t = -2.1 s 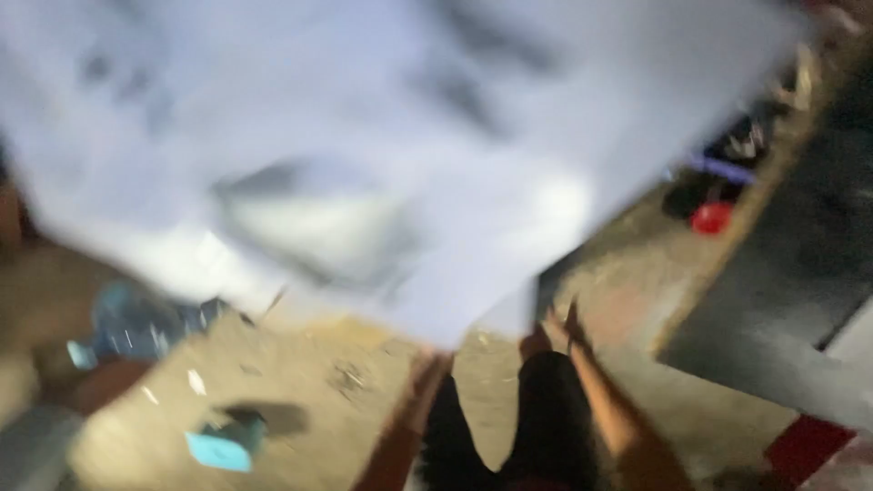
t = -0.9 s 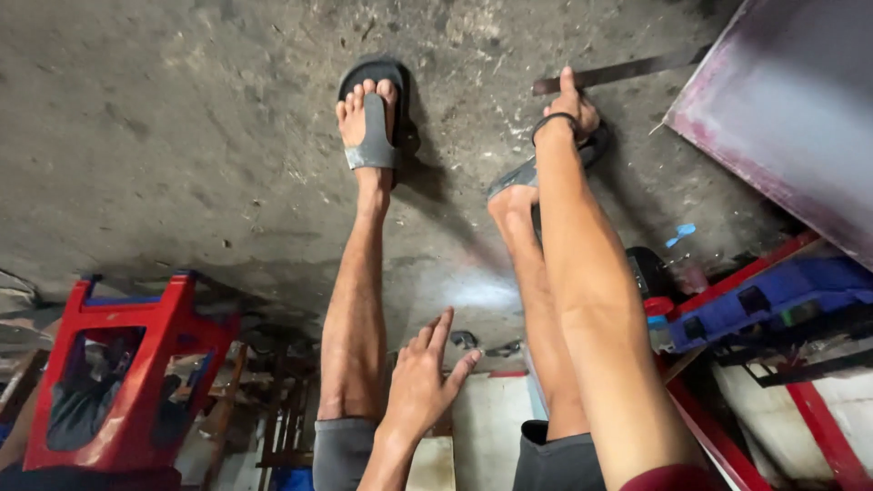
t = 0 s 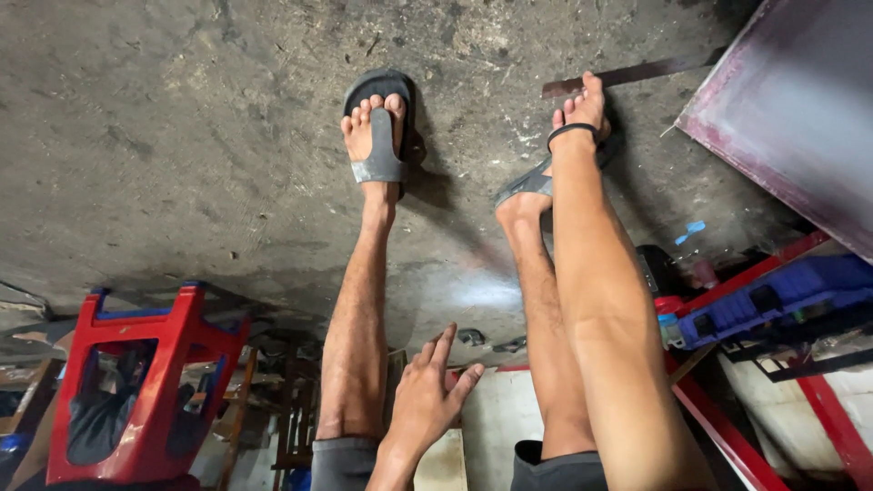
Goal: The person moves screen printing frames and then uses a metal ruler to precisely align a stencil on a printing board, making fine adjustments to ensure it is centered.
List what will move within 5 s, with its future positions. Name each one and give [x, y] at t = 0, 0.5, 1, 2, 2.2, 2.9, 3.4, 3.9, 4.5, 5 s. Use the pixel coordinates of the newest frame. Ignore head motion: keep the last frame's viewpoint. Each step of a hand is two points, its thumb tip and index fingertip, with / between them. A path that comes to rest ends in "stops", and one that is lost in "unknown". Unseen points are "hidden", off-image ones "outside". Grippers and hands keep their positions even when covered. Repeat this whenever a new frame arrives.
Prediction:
metal ruler: [633, 72] [647, 61] [596, 294] outside outside outside outside outside outside outside
left hand: [479, 367]/[451, 323] [483, 364]/[456, 321] [456, 354]/[439, 321] outside outside outside outside outside outside outside
right hand: [587, 74]/[583, 88] [600, 66]/[591, 68] [520, 283]/[527, 293] outside outside outside outside outside outside outside

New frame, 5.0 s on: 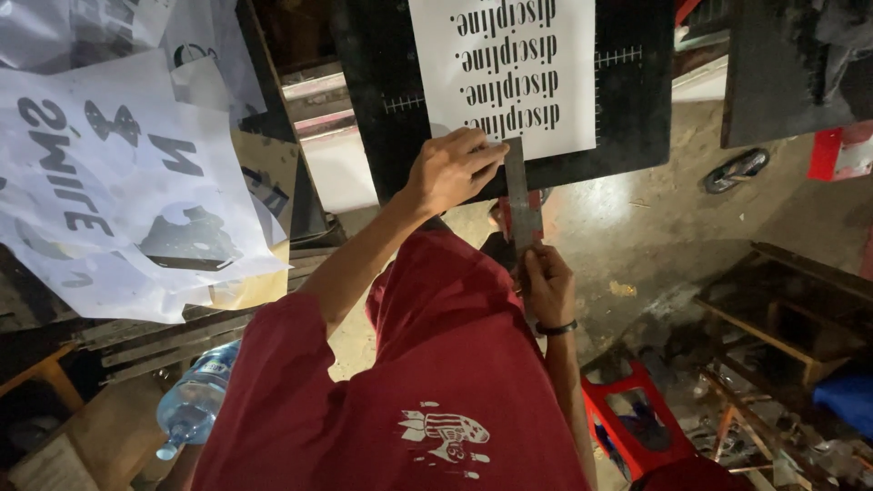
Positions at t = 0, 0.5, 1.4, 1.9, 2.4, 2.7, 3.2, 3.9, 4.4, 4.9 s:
metal ruler: [521, 214] [520, 215] [521, 213] [519, 212] [520, 211] [519, 210] [581, 212] [619, 84] [609, 82] [606, 83]
white "discipline." stencil sheet: [505, 41] [505, 47] [508, 53] [508, 54] [508, 53] [507, 52] [499, 43] [498, 21] stops
left hand: [497, 153]/[508, 154] [497, 151]/[509, 153] [498, 152]/[510, 153] [504, 146]/[499, 156] [503, 149]/[499, 158] [503, 152]/[498, 160] [493, 161]/[507, 154] [451, 169]/[430, 145] [442, 175]/[436, 163] [440, 173]/[438, 169]
right hand: [533, 253]/[522, 255] [529, 252]/[523, 249] [536, 248]/[526, 252] [533, 247]/[523, 254] [534, 248]/[524, 255] [533, 247]/[521, 253] [540, 253]/[556, 262] [591, 141]/[606, 148] [585, 139]/[602, 144] [583, 132]/[602, 134]

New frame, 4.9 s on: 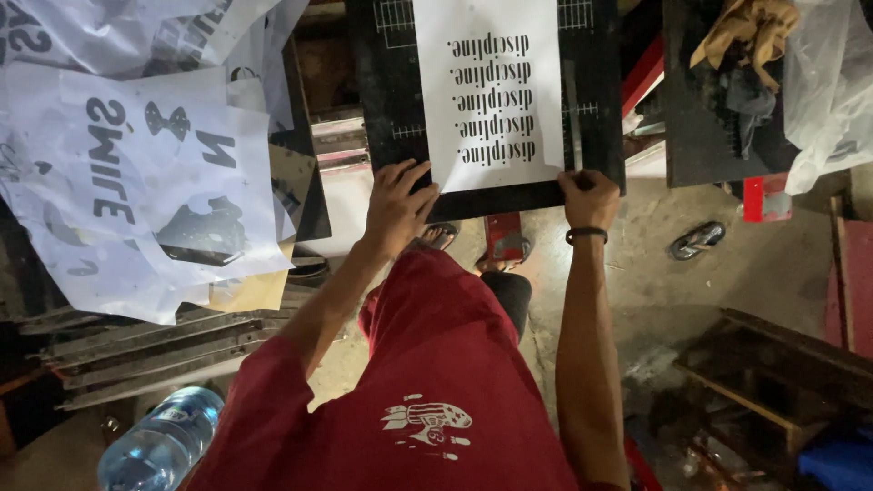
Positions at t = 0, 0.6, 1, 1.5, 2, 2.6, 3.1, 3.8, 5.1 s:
metal ruler: [576, 134] [587, 129] [578, 129] [569, 181] [560, 232] [585, 129] [585, 130] [514, 233] [511, 234]
white "discipline." stencil sheet: [488, 85] [488, 82] [489, 83] [490, 84] [489, 82] [493, 88] [493, 88] [494, 98] [500, 102]
left hand: [438, 193]/[437, 189] [442, 194]/[437, 187] [446, 196]/[439, 186] [476, 205]/[466, 175] [464, 193]/[460, 178] [456, 196]/[454, 192] stops
right hand: [559, 172]/[574, 176] [566, 173]/[576, 177] [558, 174]/[571, 179] [566, 168]/[569, 173] [565, 164]/[570, 171] [566, 171]/[573, 182] [564, 173]/[576, 181] [523, 259]/[525, 260] [517, 259]/[521, 260]

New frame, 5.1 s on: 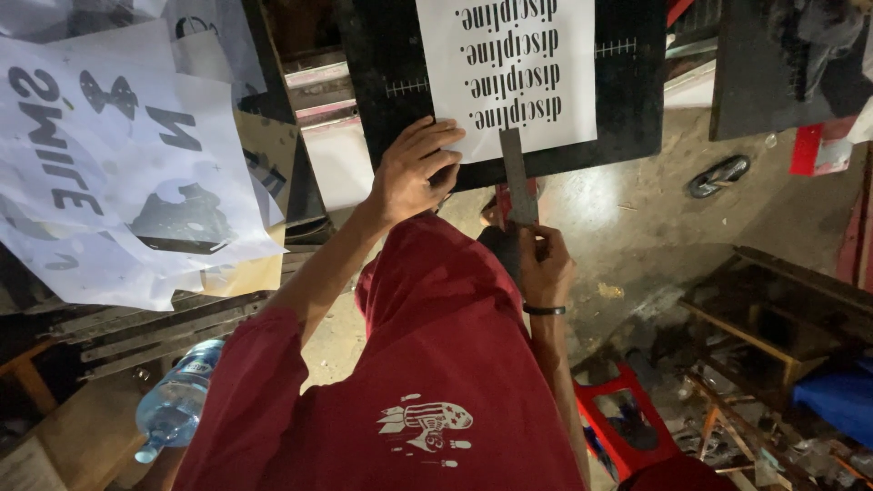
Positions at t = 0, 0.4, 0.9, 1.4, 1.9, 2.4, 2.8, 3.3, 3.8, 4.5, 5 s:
metal ruler: [520, 202] [519, 203] [519, 203] [519, 203] [519, 204] [526, 209] [638, 215] [654, 111] [666, 79] [670, 68] [676, 66]
white "discipline." stencil sheet: [509, 46] [508, 46] [508, 47] [508, 47] [509, 46] [505, 35] [502, 26] [502, 31] [506, 46] stops
right hand: [527, 231]/[532, 230] [523, 232]/[527, 231] [526, 233]/[529, 232] [524, 235]/[527, 234] [524, 234]/[527, 233] [532, 236]/[534, 237] [639, 224]/[633, 223] [677, 109]/[690, 98] [678, 71]/[686, 56] [679, 58]/[689, 47] [681, 60]/[692, 48]

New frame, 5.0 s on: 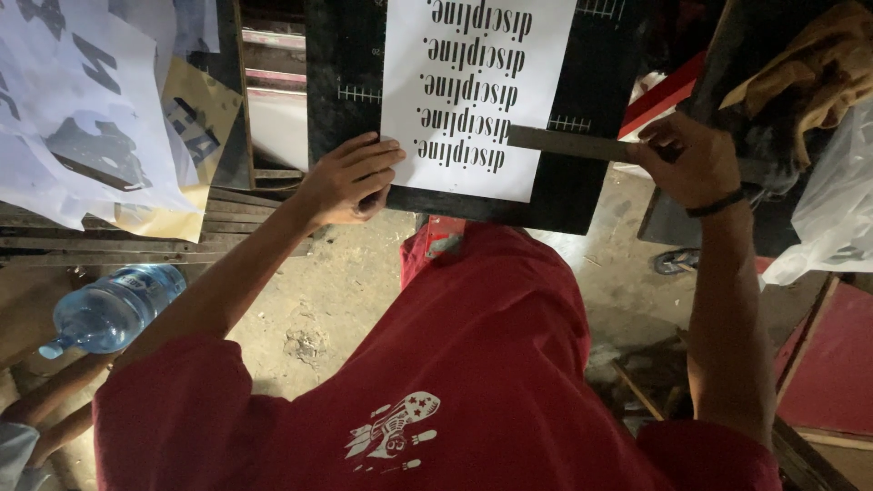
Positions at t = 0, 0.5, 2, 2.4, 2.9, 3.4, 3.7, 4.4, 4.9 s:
metal ruler: [625, 151] [628, 151] [631, 155] [635, 146] [430, 148] [589, 139] [621, 143] stops
left hand: [387, 182]/[393, 178] [386, 182]/[396, 175] [387, 184]/[395, 174] [393, 202]/[390, 178] [377, 199]/[385, 181] [362, 178]/[351, 162] [381, 184]/[365, 149] [386, 192]/[365, 150] [393, 199]/[366, 148]
right hand: [630, 148]/[644, 140] [630, 147]/[645, 136] [635, 151]/[643, 144] [629, 186]/[633, 175] [422, 183]/[435, 184] [618, 151]/[624, 138] [638, 142]/[648, 128] [641, 141]/[641, 133] [639, 142]/[639, 135]

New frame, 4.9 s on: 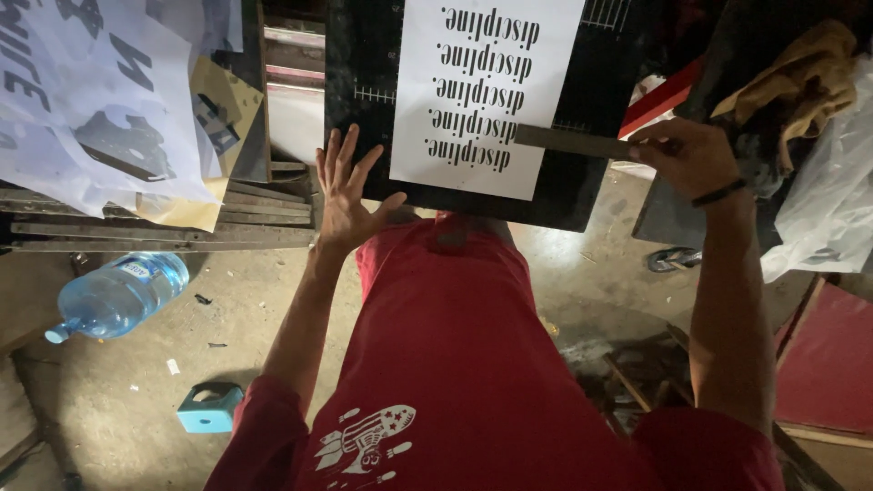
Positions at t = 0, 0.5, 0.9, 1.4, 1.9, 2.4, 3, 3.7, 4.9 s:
metal ruler: [622, 150] [622, 151] [623, 153] [624, 155] [467, 128] [318, 148] [295, 101] stops
left hand: [404, 196]/[381, 148] [406, 198]/[382, 148] [405, 199]/[381, 148] [400, 197]/[377, 147] [479, 171]/[484, 167] [344, 139]/[347, 136] [317, 100]/[333, 94] [320, 98]/[327, 99] [315, 96]/[319, 85]
right hand: [633, 148]/[634, 142] [635, 150]/[633, 145] [636, 151]/[636, 143] [638, 154]/[638, 142] [471, 195]/[482, 182] [523, 175]/[536, 161] [527, 172]/[540, 163] stops

